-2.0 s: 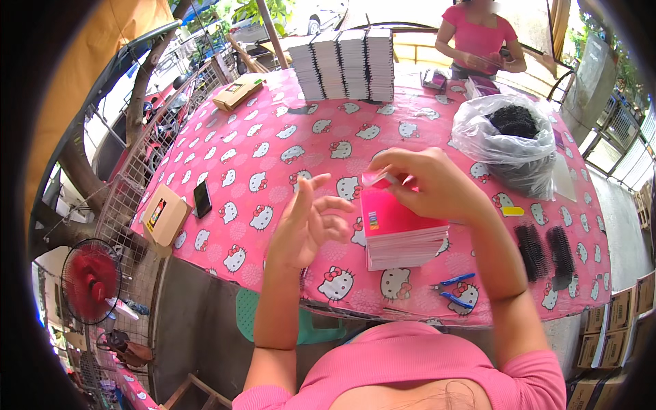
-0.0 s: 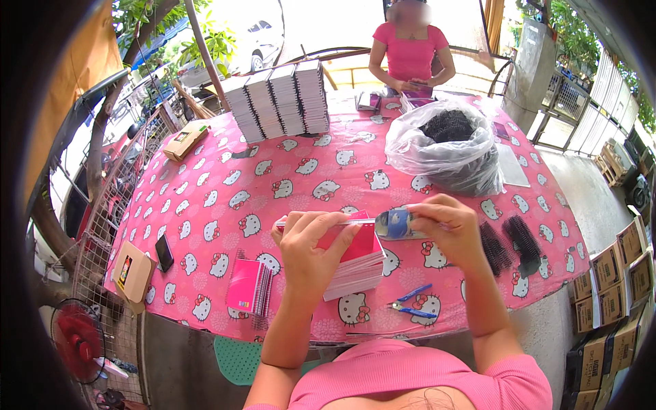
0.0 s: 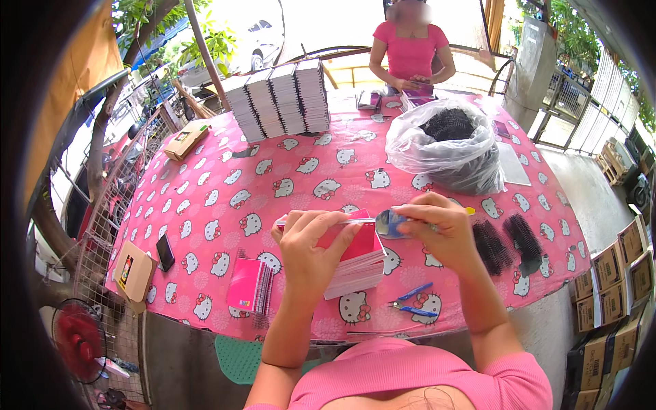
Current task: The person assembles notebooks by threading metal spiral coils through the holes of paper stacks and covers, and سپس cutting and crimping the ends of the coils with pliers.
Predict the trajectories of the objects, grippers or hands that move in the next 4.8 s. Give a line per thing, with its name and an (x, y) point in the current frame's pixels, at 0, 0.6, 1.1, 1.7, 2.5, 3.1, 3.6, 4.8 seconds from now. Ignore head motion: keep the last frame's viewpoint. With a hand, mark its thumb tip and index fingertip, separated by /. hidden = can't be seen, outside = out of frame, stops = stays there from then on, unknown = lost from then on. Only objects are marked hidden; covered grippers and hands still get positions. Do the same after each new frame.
pink notebook: (336, 230) (336, 230) (334, 231) (329, 235) (351, 229) (344, 228) (326, 241) (215, 278)
black spiral coil: (402, 215) (394, 221) (392, 227) (398, 227) (379, 216) (351, 203) (351, 237) (222, 272)
blue strap sandal: (398, 224) (398, 224) (398, 224) (398, 224) (407, 179) (359, 174) (404, 232) (404, 232)
left hand: (353, 226)/(343, 215) (356, 229)/(343, 215) (352, 232)/(343, 216) (349, 235)/(338, 219) (362, 222)/(337, 193) (303, 225)/(293, 209) (349, 266)/(336, 259) (194, 241)/(190, 232)
right hand: (409, 220)/(401, 203) (387, 227)/(373, 210) (367, 231)/(375, 209) (401, 187)/(401, 180) (406, 192)/(384, 167) (384, 179)/(376, 163) (410, 299)/(411, 273) (400, 302)/(400, 287)

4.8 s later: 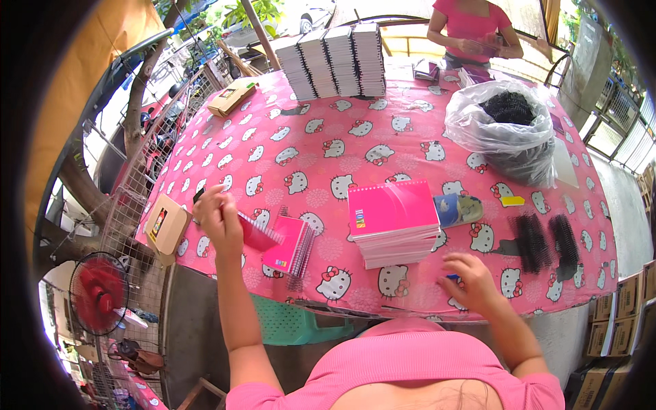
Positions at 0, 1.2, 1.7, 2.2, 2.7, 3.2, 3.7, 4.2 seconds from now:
pink notebook: (254, 234) (285, 235) stops
pink notebook: (392, 208) (395, 191) (391, 196) (373, 201) (398, 203) (396, 197) stops
black spiral coil: hidden hidden hidden hidden hidden (527, 230) (467, 192) (454, 197)
left hand: (236, 194)/(232, 184) (305, 232)/(303, 215) (330, 227)/(329, 211) (354, 210)/(343, 182) (402, 203)/(401, 184) (411, 195)/(409, 185) stops
right hand: (441, 282)/(445, 266) (371, 231)/(363, 223) (362, 221)/(364, 213) (414, 193)/(421, 157) (411, 221)/(422, 188) (520, 229)/(523, 226) (458, 198)/(461, 180) (445, 202)/(448, 183)

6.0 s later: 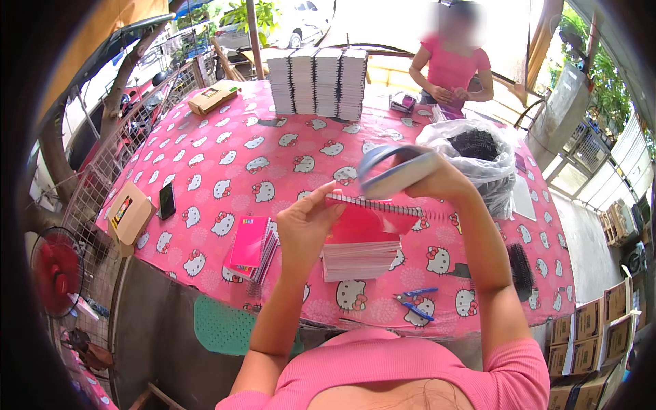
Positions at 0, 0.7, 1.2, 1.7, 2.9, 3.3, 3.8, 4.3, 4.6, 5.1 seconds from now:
pink notebook: (369, 218) (340, 216) (351, 217) (243, 228) (247, 246) stops
black spiral coil: (384, 207) (368, 212) (376, 216) (265, 237) hidden hidden hidden hidden hidden hidden
black spiral coil: hidden hidden hidden hidden (473, 257) (464, 245) (441, 233) (328, 243) (328, 237) (329, 232)
blue strap sandal: (398, 171) (420, 225) stops
blue-handled pliers: (414, 302) (406, 298) (381, 266) (395, 294) (408, 299) stops
left hand: (340, 204)/(332, 182) (360, 248)/(360, 241) (361, 248)/(357, 241) (219, 235)/(219, 245) (282, 227)/(273, 207) (375, 210)/(374, 190) (365, 215)/(362, 203) (301, 171)/(301, 162) (297, 189)/(300, 182) (296, 201)/(299, 190)
right hand: (402, 180)/(389, 153) (407, 300)/(416, 277) (380, 279)/(390, 253) (395, 305)/(402, 285) (463, 266)/(470, 261) (459, 249)/(462, 241) (440, 237)/(445, 227) (333, 252)/(313, 242) (336, 251)/(317, 239) (334, 241)/(316, 234)

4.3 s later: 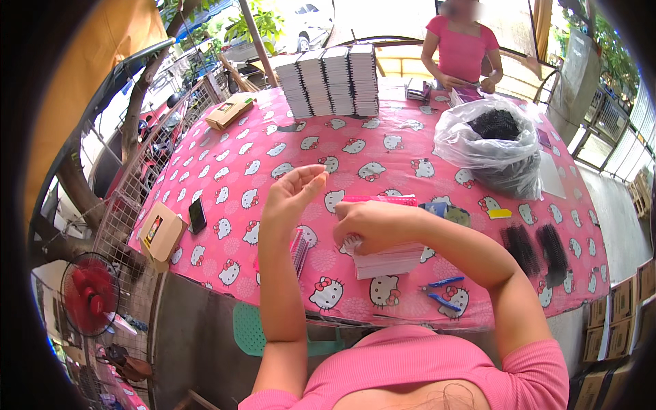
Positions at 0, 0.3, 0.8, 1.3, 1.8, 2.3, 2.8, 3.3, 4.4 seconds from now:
pink notebook: (381, 205) (382, 221) (379, 221) (377, 221) (371, 205) (381, 213) stops
black spiral coil: (355, 243) (353, 238) (354, 233) (357, 229) (390, 218) (425, 204) (435, 184) (440, 199) (417, 205)
left hand: (320, 176)/(320, 166) (317, 194)/(321, 186) (318, 205)/(321, 193) (330, 226)/(329, 216) (345, 199)/(331, 175) (361, 217)/(349, 185) (399, 201)/(397, 196) (401, 204)/(394, 193) (399, 210)/(393, 196)
right hand: (360, 251)/(340, 244) (362, 251)/(343, 240) (360, 241)/(342, 235) (361, 243)/(342, 232) (372, 238)/(355, 222) (407, 208)/(403, 185) (438, 199)/(436, 185) (424, 208)/(424, 193) (420, 205)/(419, 201)

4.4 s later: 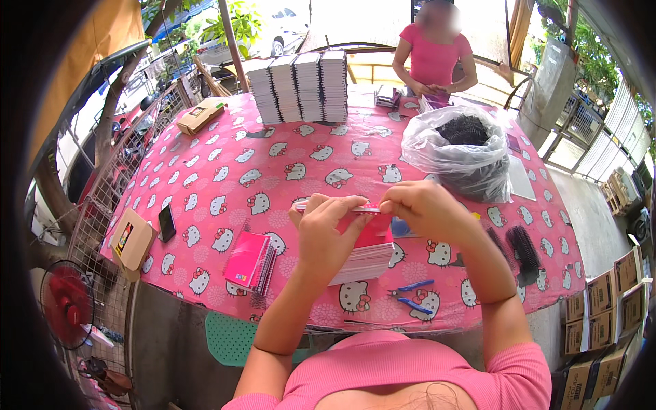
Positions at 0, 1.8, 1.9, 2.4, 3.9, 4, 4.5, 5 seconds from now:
pink notebook: (354, 219) (339, 223) (323, 220) (339, 220) (248, 260) stops
pink notebook: hidden (375, 227) (375, 227) (375, 227) (355, 224) (355, 225) (350, 222) (360, 220)
black spiral coil: (385, 210) (356, 200) (348, 199) (362, 223) (267, 267) stops
blue strap sandal: (403, 227) (414, 219) (417, 223) (408, 224) stops
blue-handled pliers: (411, 295) (411, 295) (411, 295) (404, 283) (402, 299) stops
left hand: (367, 215)/(361, 201) (338, 212)/(327, 202) (341, 216)/(329, 207) (357, 256)/(349, 249) (263, 242)/(261, 220) (264, 237)/(260, 214) (312, 220)/(307, 201) (343, 208)/(337, 181)
right hand: (388, 210)/(387, 206) (422, 238)/(428, 215) (425, 242)/(431, 218) (398, 295)/(405, 269) (330, 258)/(311, 250) (329, 259)/(310, 250) (338, 257)/(316, 241) (369, 218)/(380, 196)

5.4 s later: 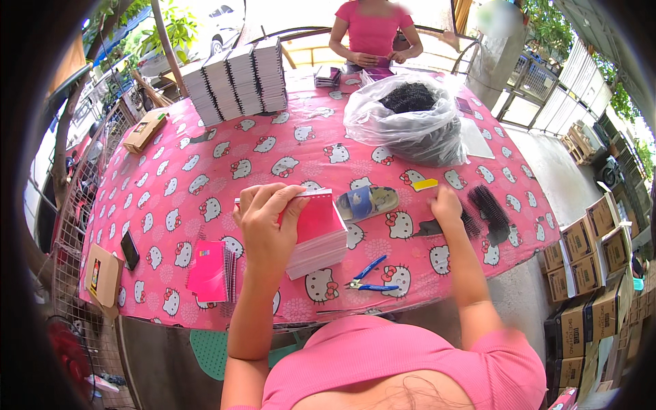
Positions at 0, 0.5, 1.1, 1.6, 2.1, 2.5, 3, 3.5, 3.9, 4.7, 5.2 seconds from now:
pink notebook: (305, 209) (301, 210) (300, 209) (299, 211) (306, 212) (313, 209) (310, 205) (312, 207) (310, 209) (283, 213) (208, 269)
black spiral coil: (443, 202) (372, 184) (344, 189) (321, 193) (348, 196) (346, 194) (317, 189) (315, 191) (302, 192) (300, 211) (224, 270)
blue strap sandal: (367, 203) (367, 203) (367, 203) (367, 203) (368, 201) (360, 158) (318, 158) (326, 143) (373, 206) (360, 206) (360, 206)
blue-handled pliers: (369, 280) (369, 280) (369, 280) (369, 280) (369, 280) (369, 280) (369, 280) (369, 280) (369, 280) (333, 256) (348, 292)
left hand: (306, 198)/(301, 188) (301, 200)/(299, 191) (302, 201)/(299, 186) (304, 206)/(297, 191) (309, 203)/(295, 189) (320, 205)/(296, 180) (291, 199)/(268, 185) (271, 206)/(255, 185) (276, 203)/(263, 193) (299, 246)/(292, 239) (179, 282)/(183, 292)
right hand: (425, 200)/(433, 195) (380, 192)/(374, 178) (341, 189)/(334, 179) (324, 192)/(328, 183) (375, 212)/(373, 187) (369, 161)/(357, 140) (347, 167)/(330, 151) (326, 169)/(307, 148) (371, 219)/(375, 198) (336, 271)/(331, 244) (348, 297)/(344, 277)

